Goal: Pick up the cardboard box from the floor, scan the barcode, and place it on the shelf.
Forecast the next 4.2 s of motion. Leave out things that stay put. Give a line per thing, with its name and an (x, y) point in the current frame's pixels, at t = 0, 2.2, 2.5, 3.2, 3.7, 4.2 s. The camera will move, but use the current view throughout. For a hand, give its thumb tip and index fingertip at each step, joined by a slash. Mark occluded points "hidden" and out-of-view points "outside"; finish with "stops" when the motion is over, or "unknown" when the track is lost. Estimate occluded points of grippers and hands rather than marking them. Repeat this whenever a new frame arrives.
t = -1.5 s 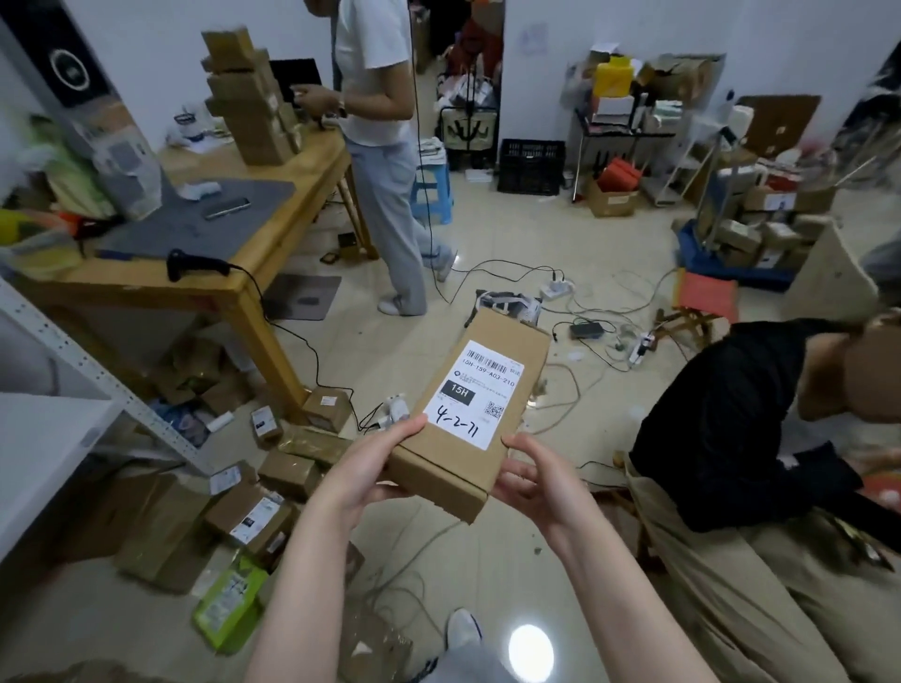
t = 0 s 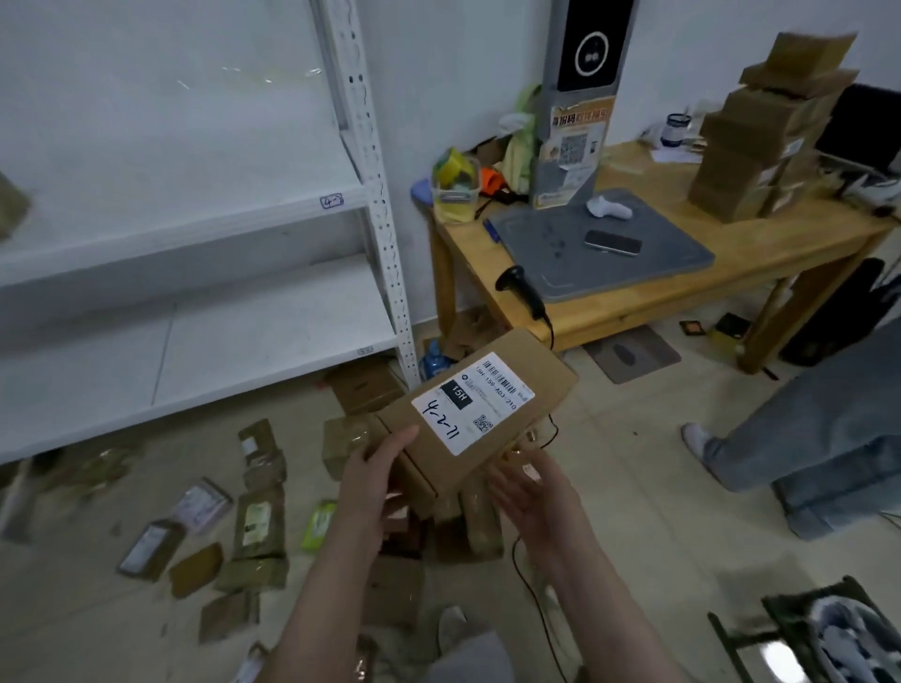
narrow cardboard box marked 4-2-11: (474, 413) (379, 301) (368, 310) (355, 305) (342, 329) (333, 345)
black handheld barcode scanner: (520, 289) (471, 285) (419, 318) (428, 330) (416, 334) (409, 345)
left hand: (419, 425)/(404, 433) (413, 307)/(361, 325) (404, 312)/(354, 331) (399, 303)/(344, 335) (382, 328)/(332, 352) (372, 344)/(319, 372)
right hand: (515, 450)/(508, 448) (471, 284)/(473, 281) (436, 322)/(425, 304) (429, 324)/(437, 322) (416, 333)/(419, 321) (409, 346)/(414, 337)

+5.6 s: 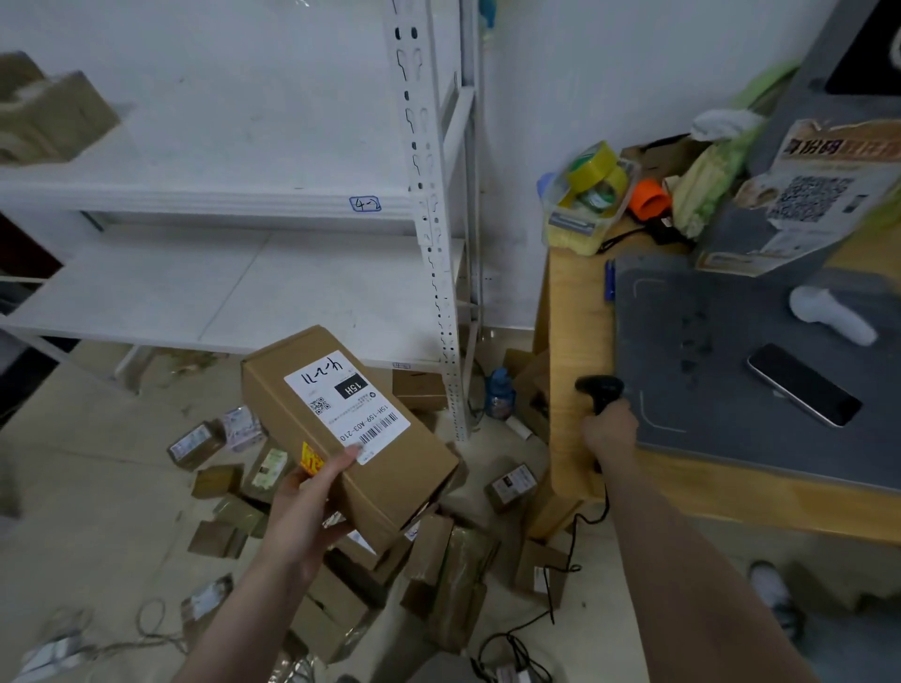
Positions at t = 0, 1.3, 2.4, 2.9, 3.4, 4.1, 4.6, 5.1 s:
narrow cardboard box marked 4-2-11: (349, 430) outside outside outside outside outside outside outside
left hand: (357, 453)/(344, 445) outside outside outside outside outside outside outside
right hand: (597, 423)/(616, 409) (112, 577)/(133, 531) outside outside outside outside outside outside

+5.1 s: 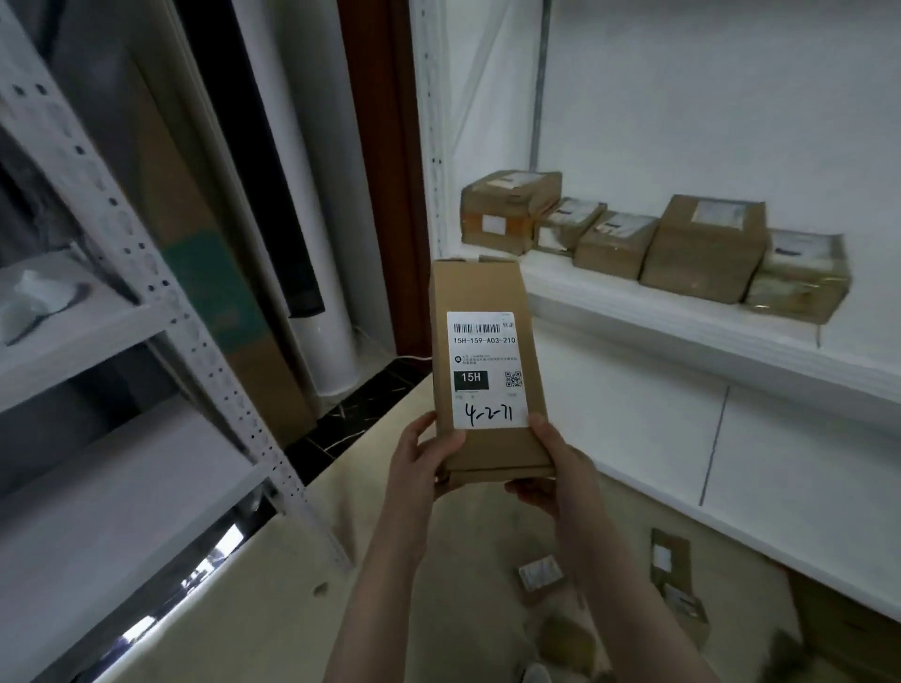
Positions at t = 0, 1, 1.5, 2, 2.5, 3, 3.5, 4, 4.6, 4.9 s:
narrow cardboard box marked 4-2-11: (487, 370) outside outside (899, 293) (892, 283) (893, 280) (891, 282) (891, 282) hidden hidden
left hand: (462, 432)/(445, 410) (866, 297)/(855, 290) (893, 303)/(852, 336) (886, 290)/(840, 330) (887, 286)/(852, 329) (892, 285)/(855, 330) (856, 321)/(849, 337) (781, 491)/(769, 484) (776, 666)/(772, 660) outside
right hand: (532, 418)/(514, 432) outside outside outside outside outside outside (811, 540)/(821, 527) outside outside

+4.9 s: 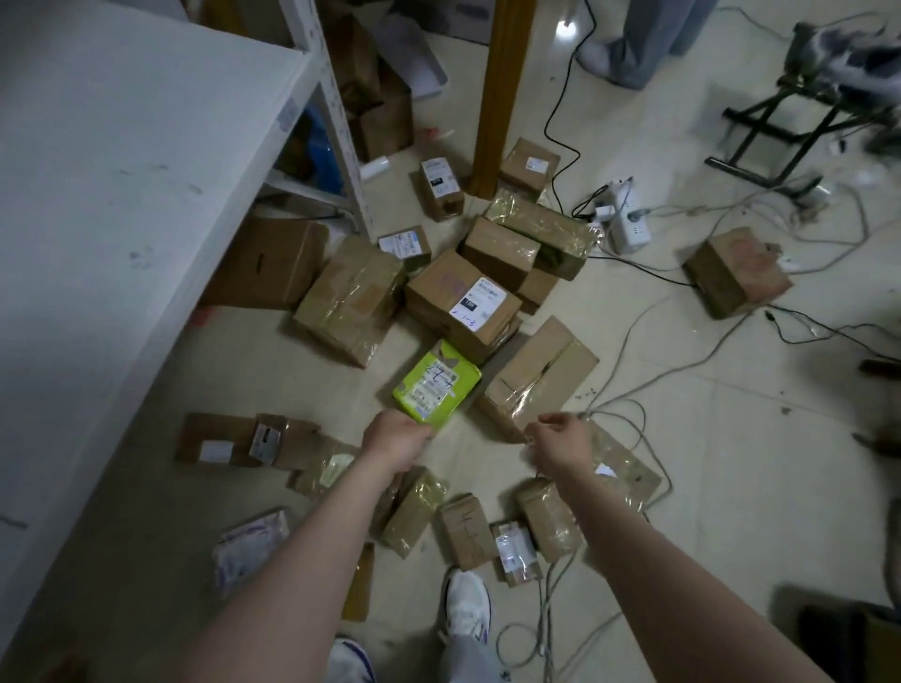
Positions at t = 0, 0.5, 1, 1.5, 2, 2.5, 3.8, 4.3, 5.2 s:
large cardboard box marked 3-1-2: (538, 377) (538, 377) (538, 377) (539, 387) (569, 364) outside hidden hidden hidden
left hand: (438, 430)/(426, 436) (487, 405)/(481, 401) (434, 412)/(428, 406) (449, 415)/(442, 409) (505, 382)/(450, 375) outside/(544, 637) unknown
right hand: (523, 423)/(531, 423) (509, 388)/(558, 410) (492, 380)/(563, 398) (527, 413)/(567, 420) (568, 445)/(599, 437) outside unknown

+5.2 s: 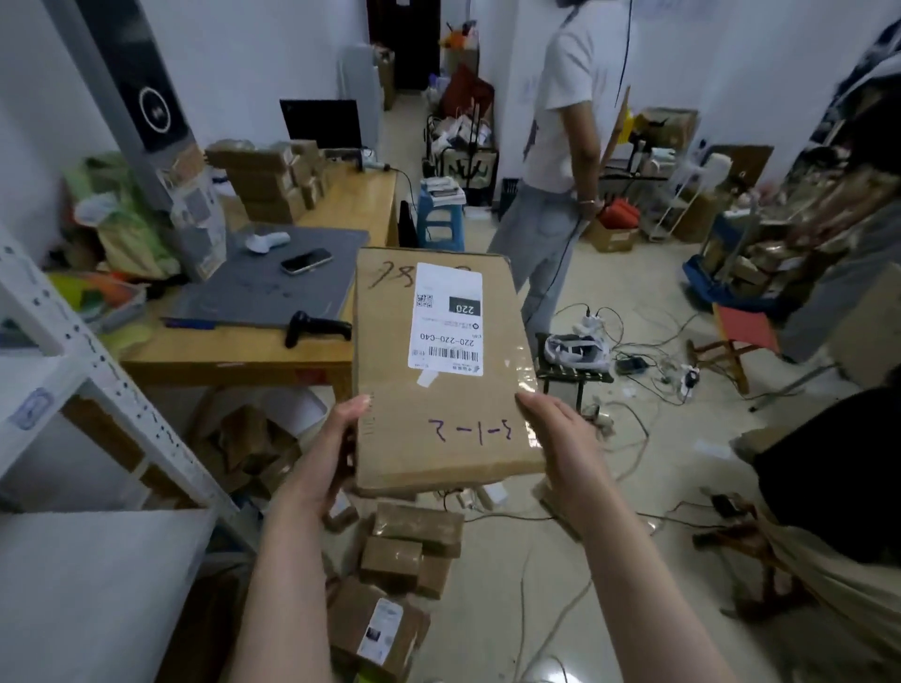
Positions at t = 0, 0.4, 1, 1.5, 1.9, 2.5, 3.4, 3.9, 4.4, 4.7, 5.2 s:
black handheld barcode scanner: (315, 328) (315, 328) (315, 328) (315, 328) (315, 328) (315, 328) (315, 328) (310, 321) (323, 306) (336, 297) (353, 289)
large cardboard box marked 3-1-2: (442, 369) (410, 334) (334, 295) (327, 293) (328, 302) (321, 317) (282, 333) (280, 350) (300, 355) (287, 350) (304, 315)
left hand: (366, 391)/(391, 395) (339, 338)/(363, 357) (266, 301)/(250, 344) (326, 305)/(286, 344) (336, 312)/(285, 358) (347, 292)/(298, 383) (323, 324)/(282, 388) (321, 350)/(290, 391) (334, 349)/(294, 405) (328, 340)/(289, 405) (355, 310)/(282, 374)
right hand: (507, 391)/(508, 397) (469, 325)/(446, 348) (359, 302)/(355, 320) (378, 270)/(360, 319) (385, 272)/(364, 308) (379, 306)/(362, 335) (358, 313)/(359, 322) (336, 321)/(328, 319) (341, 320)/(335, 317) (352, 309)/(350, 301) (367, 303)/(371, 300)

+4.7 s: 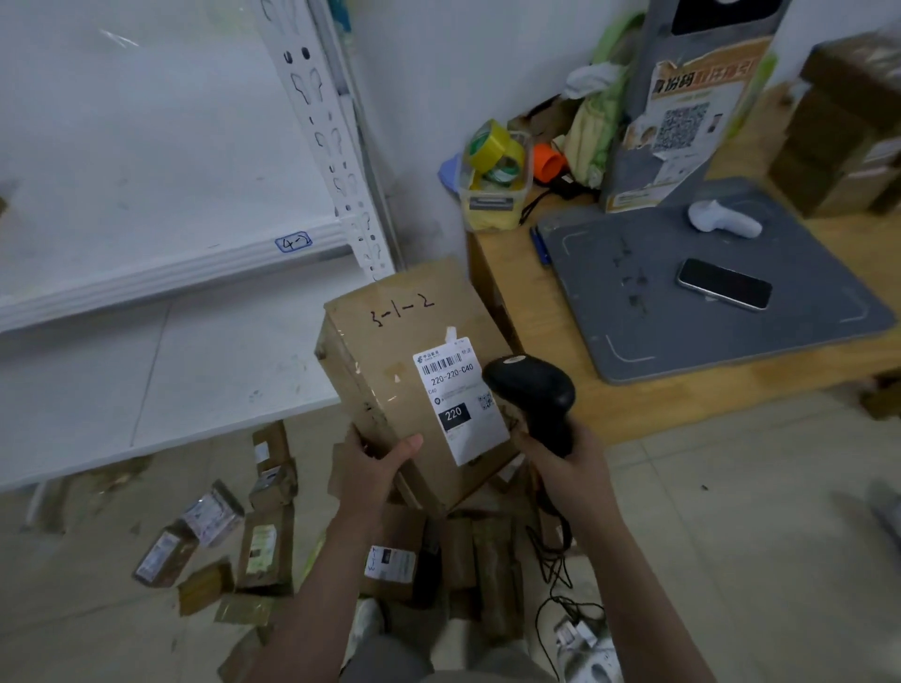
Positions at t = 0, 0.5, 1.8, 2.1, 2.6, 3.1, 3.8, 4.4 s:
black handheld barcode scanner: (536, 397) (519, 453) (569, 463) (603, 414) (584, 343) (580, 350) (554, 377) hidden
large cardboard box marked 3-1-2: (422, 383) (447, 381) (424, 409) (394, 411) (374, 400) (397, 397) (261, 350) outside
left hand: (424, 433)/(383, 419) (456, 456)/(383, 398) (435, 481)/(375, 435) (393, 456)/(362, 445) (365, 451)/(347, 445) (385, 452)/(368, 434) (239, 426)/(242, 400) outside
right hand: (515, 434)/(522, 426) (500, 463)/(511, 467) (534, 482)/(549, 456) (582, 438)/(604, 424) (576, 371)/(588, 358) (573, 387)/(597, 360) (360, 305)/(371, 285) outside

